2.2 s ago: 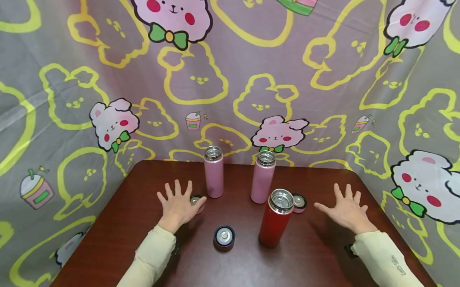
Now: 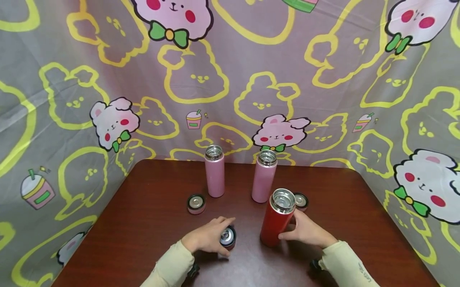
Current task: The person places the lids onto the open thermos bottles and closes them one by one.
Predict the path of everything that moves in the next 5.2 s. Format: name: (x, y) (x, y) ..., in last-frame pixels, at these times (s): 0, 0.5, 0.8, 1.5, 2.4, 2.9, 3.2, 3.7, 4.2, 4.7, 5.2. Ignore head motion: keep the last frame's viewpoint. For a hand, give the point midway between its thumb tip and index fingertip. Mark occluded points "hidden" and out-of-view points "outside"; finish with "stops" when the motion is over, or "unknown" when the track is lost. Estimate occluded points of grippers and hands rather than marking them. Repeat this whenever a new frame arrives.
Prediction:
red thermos lid: (228, 237) (228, 237) (228, 236) (231, 210) (233, 190) (231, 190) (231, 189) (230, 188) (228, 187) (231, 189) (234, 189)
red thermos bottle: (277, 218) (277, 219) (275, 220) (267, 222) stops
left hand: (233, 237) (231, 239) (229, 239) (234, 210) (235, 191) (231, 188) (231, 189) (229, 186) (226, 189) (230, 190) (235, 189)
right hand: (276, 222) (273, 224) (270, 226) (262, 230) stops

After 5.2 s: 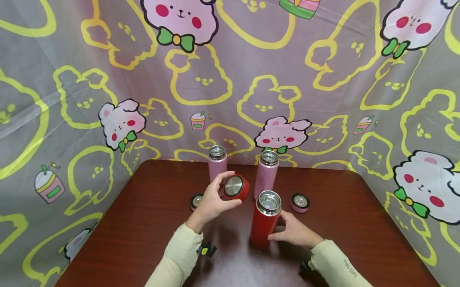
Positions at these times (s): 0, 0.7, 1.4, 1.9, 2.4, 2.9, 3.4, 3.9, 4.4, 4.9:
red thermos lid: (236, 187) (238, 184) (252, 184) (260, 187) (266, 192) (270, 195) (270, 197) stops
left hand: (238, 187) (241, 183) (254, 183) (260, 186) (266, 191) (270, 193) (271, 196) stops

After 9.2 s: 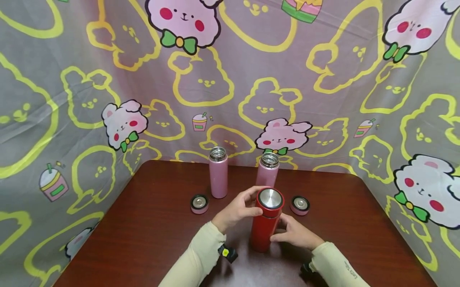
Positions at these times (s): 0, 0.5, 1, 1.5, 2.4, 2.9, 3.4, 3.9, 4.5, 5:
left hand: (268, 199) (268, 196) (264, 196) (268, 199) (263, 193) (262, 191) (264, 195) (263, 196) (262, 191) (262, 197)

